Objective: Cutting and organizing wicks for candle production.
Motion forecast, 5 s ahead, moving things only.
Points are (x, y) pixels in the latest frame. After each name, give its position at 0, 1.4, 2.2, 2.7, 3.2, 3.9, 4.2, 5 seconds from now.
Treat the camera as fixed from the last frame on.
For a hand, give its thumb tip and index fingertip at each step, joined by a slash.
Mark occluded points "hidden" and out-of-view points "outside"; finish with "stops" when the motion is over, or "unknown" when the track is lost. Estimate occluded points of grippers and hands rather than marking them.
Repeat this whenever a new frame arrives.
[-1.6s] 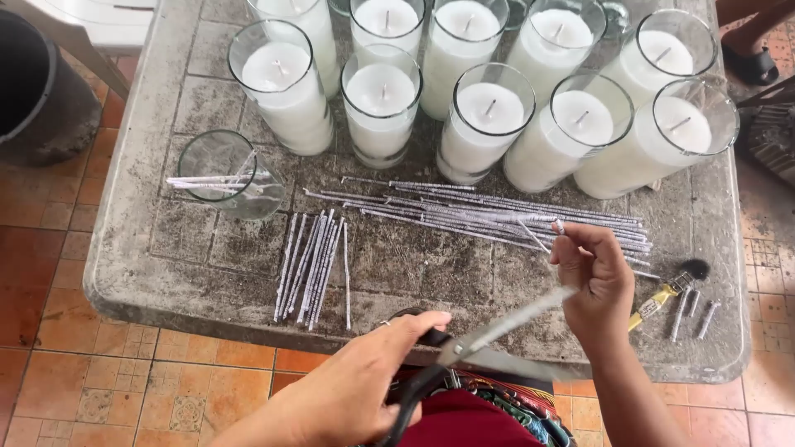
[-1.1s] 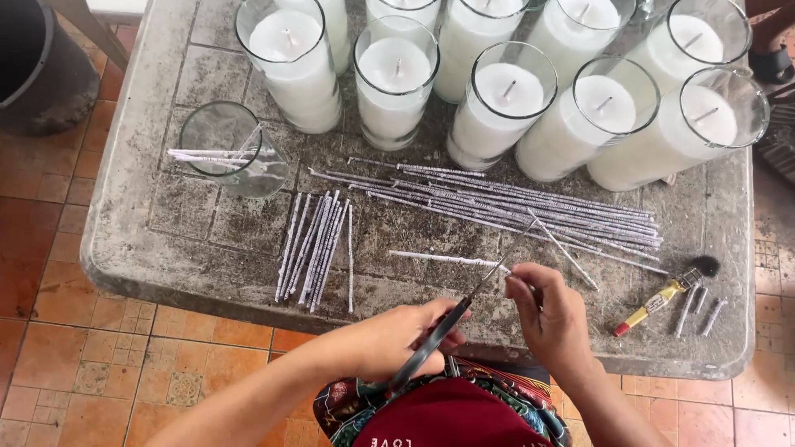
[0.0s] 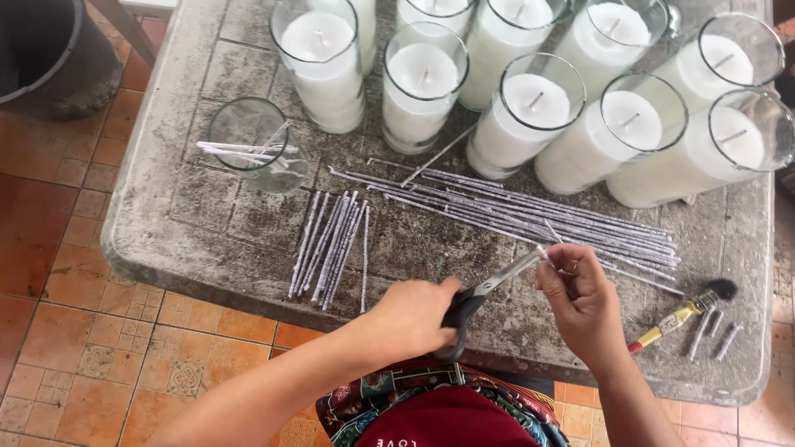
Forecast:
short white wick: (556, 237) (556, 237) (556, 237) (556, 237) (584, 258) (595, 257) (613, 236) (549, 226)
white wick: (547, 258) (373, 223) (306, 235) stops
white wick: hidden hidden hidden hidden (554, 205) (587, 190) (389, 86) (580, 135)
left hand: (455, 334)/(449, 303) (359, 271)/(354, 275) (393, 208)/(410, 197) (449, 192)/(468, 183) (473, 204)/(474, 198) (454, 188)/(462, 187) (411, 211)/(411, 168) (523, 290)/(514, 278)
right hand: (541, 272)/(545, 266) (430, 239)/(417, 216) (577, 262)/(573, 251) (651, 282)/(655, 275) (597, 291)/(607, 286) (623, 301)/(615, 291) (596, 290)/(580, 279) (525, 273)/(511, 262)

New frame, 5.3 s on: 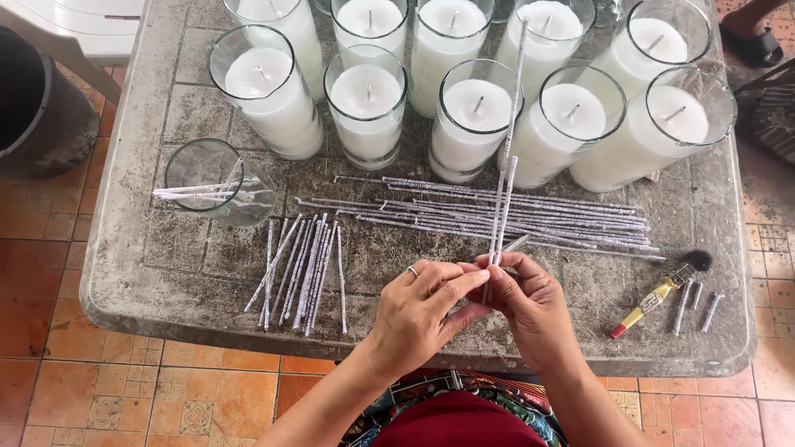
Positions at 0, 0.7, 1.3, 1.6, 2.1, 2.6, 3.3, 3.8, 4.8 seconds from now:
short white wick: (503, 217) (494, 239) (543, 271) (500, 248) (516, 242) (484, 294) (465, 322) (480, 298) (560, 307)
white wick: (507, 155) (504, 159) (441, 210) (477, 200) (524, 176) (465, 225) (425, 270) (426, 276) (478, 261)
left hand: (488, 305)/(486, 273) (487, 319)/(480, 294) (434, 210)/(445, 198) (498, 267)/(495, 237) (515, 350)/(505, 253) (497, 325)/(489, 227) (418, 274)/(413, 288) (424, 278)/(419, 279) (444, 259)/(463, 244)
right hand: (495, 270)/(483, 262) (485, 297)/(475, 285) (541, 306)/(522, 307) (494, 296)/(481, 293) (509, 291)/(490, 291) (489, 334)/(471, 332) (489, 363)/(474, 356) (509, 345)/(491, 326) (485, 260)/(474, 241)

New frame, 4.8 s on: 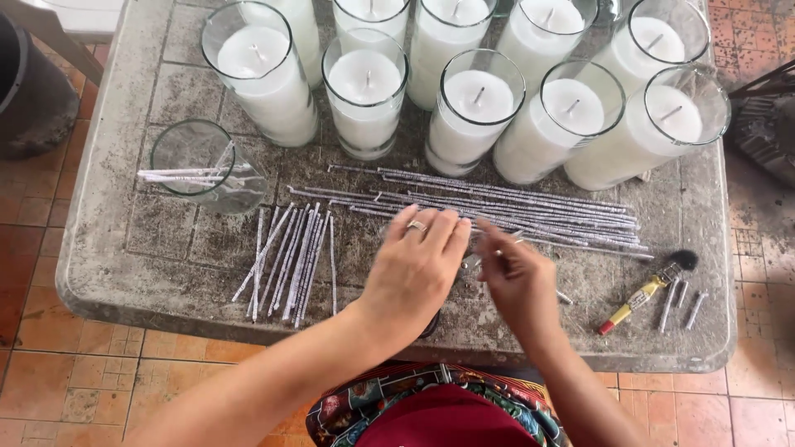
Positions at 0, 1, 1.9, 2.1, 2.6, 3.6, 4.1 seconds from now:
black-handled scissors: (437, 298) (410, 316) (419, 261) (393, 263) stops
short white wick: (559, 296) hidden hidden hidden (570, 225) (508, 233) (501, 245)
white wick: (478, 248) (489, 244) (482, 300) (461, 297) (464, 273) (504, 234) (497, 246)
left hand: (444, 246)/(464, 231) (406, 352)/(413, 342) (412, 292)/(415, 272) (474, 293)/(477, 295) (475, 275)/(457, 269) (512, 321)/(492, 235) (506, 326)/(490, 241)
right hand: (485, 248)/(474, 229) (489, 248)/(491, 250) (512, 249)/(503, 241) (502, 249)/(500, 231) (586, 279)/(584, 244) (504, 270)/(484, 256) (493, 288)/(475, 271)

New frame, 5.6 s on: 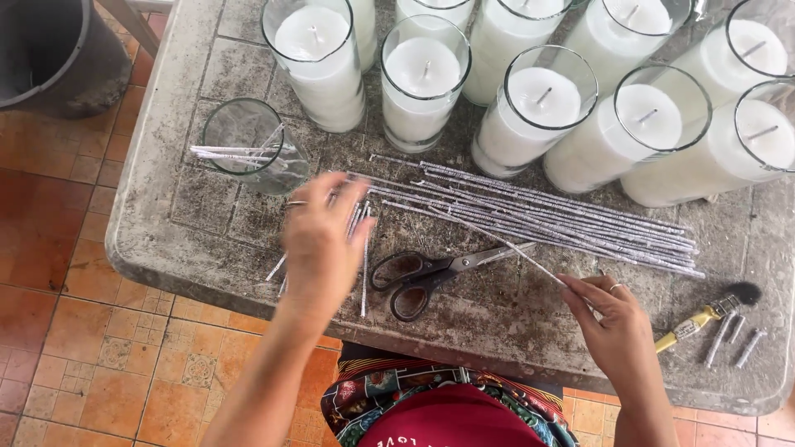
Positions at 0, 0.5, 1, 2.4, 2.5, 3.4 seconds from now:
short white wick: (537, 264) (564, 272) (564, 272) (565, 227) (560, 233) (535, 242)
short white wick: (472, 225) (494, 248) (517, 278) (498, 257) (507, 261) (536, 246)
left hand: (372, 221)/(361, 182) (476, 238)/(491, 235) (527, 267)/(534, 263) (500, 256)/(502, 239) (507, 261)/(505, 247) (544, 321)/(541, 233)
right hand: (567, 296)/(560, 276) (557, 292)/(567, 259) (522, 284)/(508, 288) (577, 269)/(570, 256) (539, 280)/(528, 257) (529, 281)/(510, 267)

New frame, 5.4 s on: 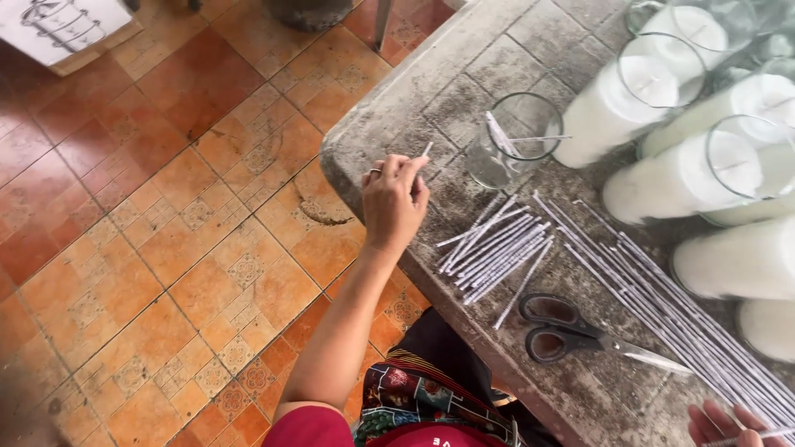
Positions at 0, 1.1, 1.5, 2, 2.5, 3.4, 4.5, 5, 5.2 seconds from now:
short white wick: hidden outside outside outside (727, 432) (704, 422) (688, 434) (645, 443) (641, 442)
short white wick: (424, 154) (409, 176) stops
long white wick: hidden (791, 380) outside (697, 326) stops
white wick: hidden hidden hidden (695, 358) (754, 418) (729, 400) (691, 403) (649, 412) (647, 412)
left hand: (420, 178)/(425, 160) (649, 301)/(669, 315) (700, 317)/(720, 317) (693, 364)/(701, 359) (778, 402)/outside (759, 420)/(763, 407) (716, 435)/outside (661, 378)/(645, 377) (655, 379)/(641, 379)
right hand: (746, 433)/(729, 417) outside outside outside outside/(701, 426) (695, 446)/(666, 413) outside/(650, 436) outside outside

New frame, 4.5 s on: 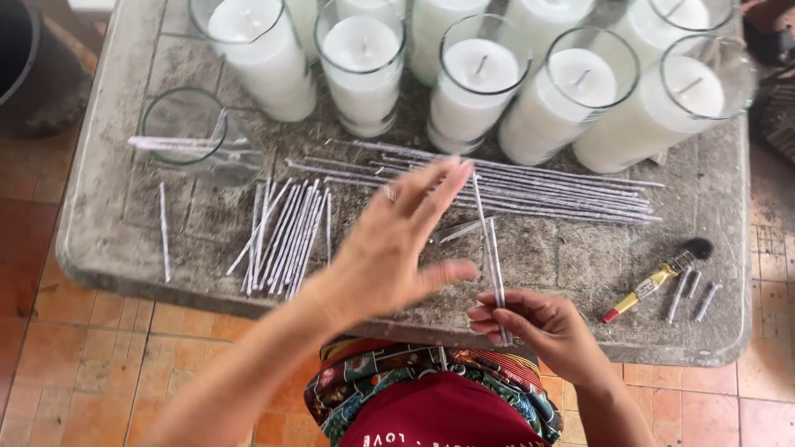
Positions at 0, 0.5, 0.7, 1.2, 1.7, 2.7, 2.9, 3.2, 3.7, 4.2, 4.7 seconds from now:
black-handled scissors: (435, 241) (435, 241) (435, 241) (435, 241) (435, 241) (382, 326) (394, 317) (398, 313) (400, 314) (409, 320) (437, 278)
short white wick: (498, 277) (469, 311) (467, 312) (504, 252) (526, 250) stops
white wick: (487, 251) (461, 284) (460, 285) (462, 271) (489, 273) (497, 241) (475, 260) (474, 266) (477, 274) (507, 303) (549, 276)
left hand: (475, 280)/(471, 179) (446, 254)/(439, 260) (442, 257)/(439, 264) (442, 256)/(435, 255) (448, 257)/(444, 268) (363, 360)/(367, 348) (391, 348)/(393, 333) (393, 343)/(394, 331) (390, 350)/(405, 349) (408, 347)/(408, 353) (387, 300)/(418, 273)
right hand: (498, 317)/(479, 299) (490, 345)/(468, 330) (489, 346)/(467, 330) (528, 289)/(521, 272) (465, 267)/(451, 252) (487, 250)/(494, 252) (466, 271)/(471, 272) (463, 275)/(470, 275) (463, 281)/(468, 285) (461, 291)/(469, 291) (562, 264)/(564, 258)

